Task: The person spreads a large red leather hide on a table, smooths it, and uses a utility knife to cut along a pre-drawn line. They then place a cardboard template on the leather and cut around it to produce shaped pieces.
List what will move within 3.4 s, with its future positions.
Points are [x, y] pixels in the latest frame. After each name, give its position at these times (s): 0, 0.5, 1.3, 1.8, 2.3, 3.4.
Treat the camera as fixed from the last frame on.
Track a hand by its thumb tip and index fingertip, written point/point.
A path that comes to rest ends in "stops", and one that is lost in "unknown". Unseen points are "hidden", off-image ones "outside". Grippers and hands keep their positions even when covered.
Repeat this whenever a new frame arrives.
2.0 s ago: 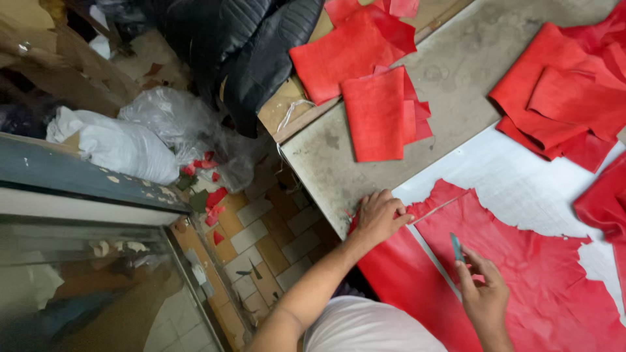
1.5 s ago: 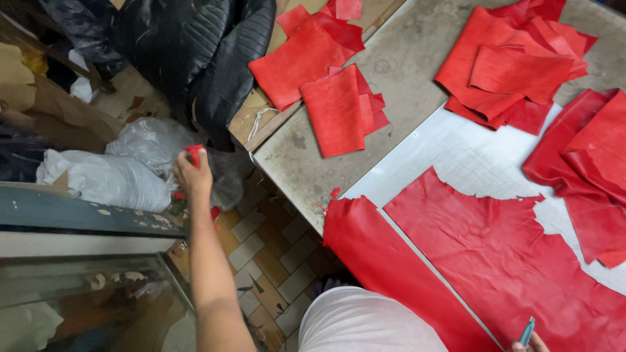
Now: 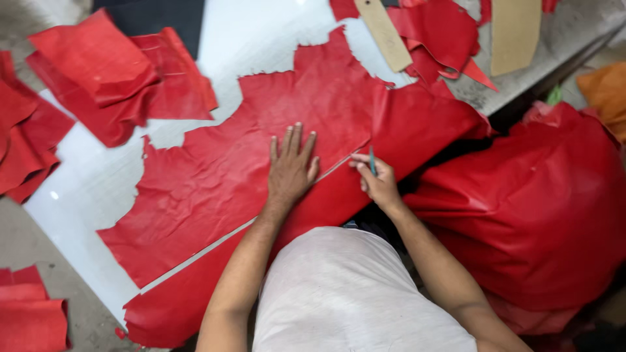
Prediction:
teal utility knife: [373, 162] [391, 130] [386, 133] [385, 132] [397, 124] [350, 54]
left hand: [314, 161]/[310, 134] [314, 160]/[310, 133] [132, 248]/[99, 236] [135, 250]/[98, 237] [153, 227]/[119, 216] [315, 41]/[303, 35]
right hand: [359, 167]/[353, 158] [379, 132]/[377, 119] [360, 142]/[368, 125] [362, 139]/[371, 122] [381, 125]/[387, 111] [359, 61]/[350, 44]

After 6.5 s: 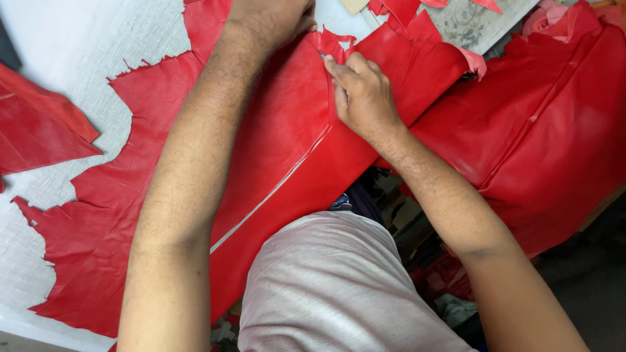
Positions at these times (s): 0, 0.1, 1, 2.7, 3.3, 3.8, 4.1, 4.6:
teal utility knife: [331, 66] [334, 71] [342, 153] [353, 109] outside [213, 48] [217, 45] [113, 218]
small jagged red leather offcut: hidden hidden hidden [144, 78] [107, 47] outside stops
right hand: [340, 80]/[329, 60] [341, 85]/[331, 63] [337, 151]/[340, 131] [342, 119]/[342, 91] [139, 54]/[119, 21] [204, 67]/[202, 53] [206, 71]/[209, 59] [114, 219]/[78, 211]

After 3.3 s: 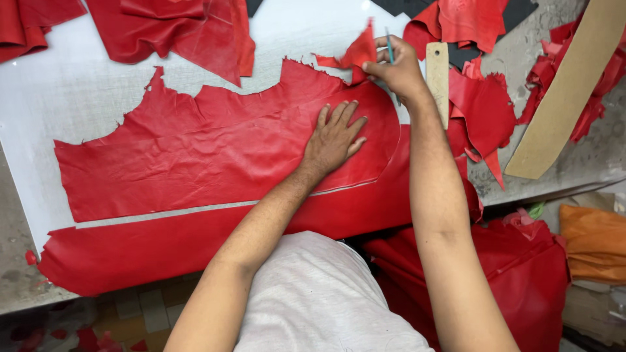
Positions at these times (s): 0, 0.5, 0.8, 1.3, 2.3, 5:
teal utility knife: [390, 49] [390, 99] [394, 99] [240, 135] [106, 159] [209, 143]
small jagged red leather offcut: [352, 57] [388, 47] stops
left hand: [362, 143]/[362, 118] [358, 143]/[356, 109] [304, 162]/[299, 135] [132, 190]/[99, 176] [116, 178]/[99, 169] unknown
right hand: [367, 71]/[373, 54] [374, 103]/[378, 97] [371, 106]/[377, 101] [240, 136]/[227, 113] [116, 161]/[102, 160] [226, 138]/[210, 139]

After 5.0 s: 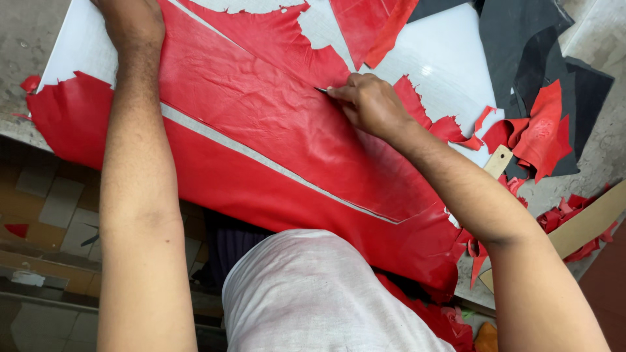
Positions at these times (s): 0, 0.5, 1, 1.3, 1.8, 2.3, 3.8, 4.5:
teal utility knife: [329, 92] [375, 98] [404, 119] [434, 127] [448, 138] [491, 153] [454, 111] [480, 209]
wrinkled red leather panel: hidden [298, 119] [293, 117] [299, 112] [295, 115] [309, 117] [453, 195] [453, 195]
long tapered red leather offcut: [264, 34] [264, 34] [264, 34] [264, 34] [264, 34] [264, 34] [311, 52] [457, 167]
ragged red leather offcut: hidden hidden hidden hidden hidden hidden [461, 118] [478, 127]
right hand: [348, 101]/[334, 90] [382, 102]/[369, 96] [408, 128]/[400, 120] [429, 129]/[421, 120] [442, 138]/[436, 133] [479, 150]/[478, 147] [423, 117]/[427, 104] [471, 168]/[459, 152]

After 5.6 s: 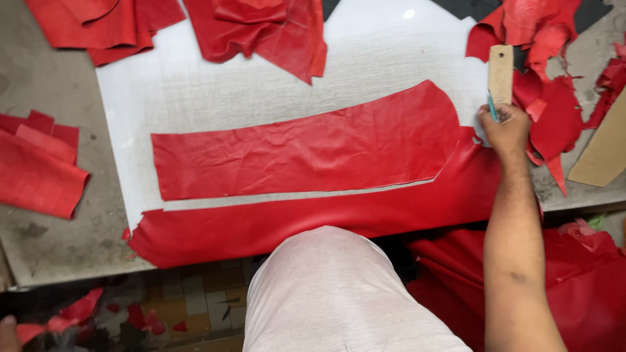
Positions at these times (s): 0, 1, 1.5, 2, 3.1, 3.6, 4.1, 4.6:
wrinkled red leather panel: [313, 154] [289, 153] [291, 139] [291, 139] [291, 139] [287, 123] [272, 163] [339, 156]
red leather panel with suede back: [235, 22] [235, 22] [255, 8] [188, 194] [304, 198] [289, 153] [274, 153] [345, 144]
left hand: [19, 285]/[11, 287] [195, 98]/[187, 84] [268, 55]/[264, 63] [231, 205]/[186, 209] [116, 239]/[124, 235] [144, 160]/[110, 158] [127, 166]/[118, 175] [302, 138]/[295, 112]
right hand: [482, 113]/[484, 110] [371, 139]/[393, 112] [351, 165]/[367, 132] [231, 219]/[192, 220] [451, 170]/[460, 143] [411, 143]/[434, 122] [409, 136]/[446, 117] [407, 136]/[443, 117]

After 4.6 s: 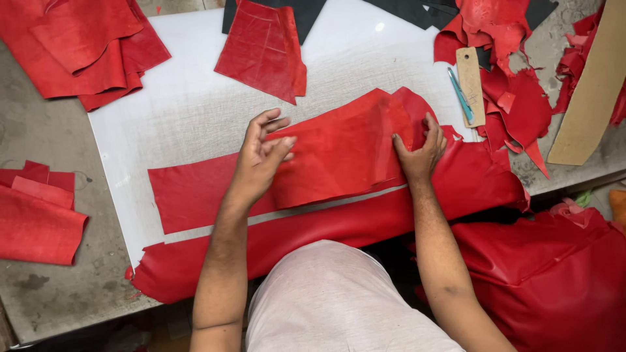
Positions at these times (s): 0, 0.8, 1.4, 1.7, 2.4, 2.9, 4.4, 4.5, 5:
wrinkled red leather panel: [328, 161] [165, 18] hidden hidden hidden hidden hidden hidden hidden
smooth red leather panel: [254, 181] [254, 181] [254, 181] [309, 169] [288, 122] [274, 128] [247, 167] [246, 169] [228, 181]
red leather panel with suede back: [333, 149] outside [72, 18] stops
left hand: [285, 147]/[277, 124] outside [139, 167]/[127, 175] [178, 182]/[160, 185] [113, 139]/[108, 132] [131, 139]/[109, 132] [104, 207]/[83, 203] [98, 210]/[80, 203] [244, 214]/[218, 175]
right hand: [392, 134]/[424, 111] [420, 137]/[437, 119] [421, 127]/[432, 116] [409, 112]/[420, 96] [403, 71]/[416, 46] [368, 122]/[390, 92] [379, 136]/[399, 111] [381, 138]/[400, 109] [270, 207]/[251, 186]

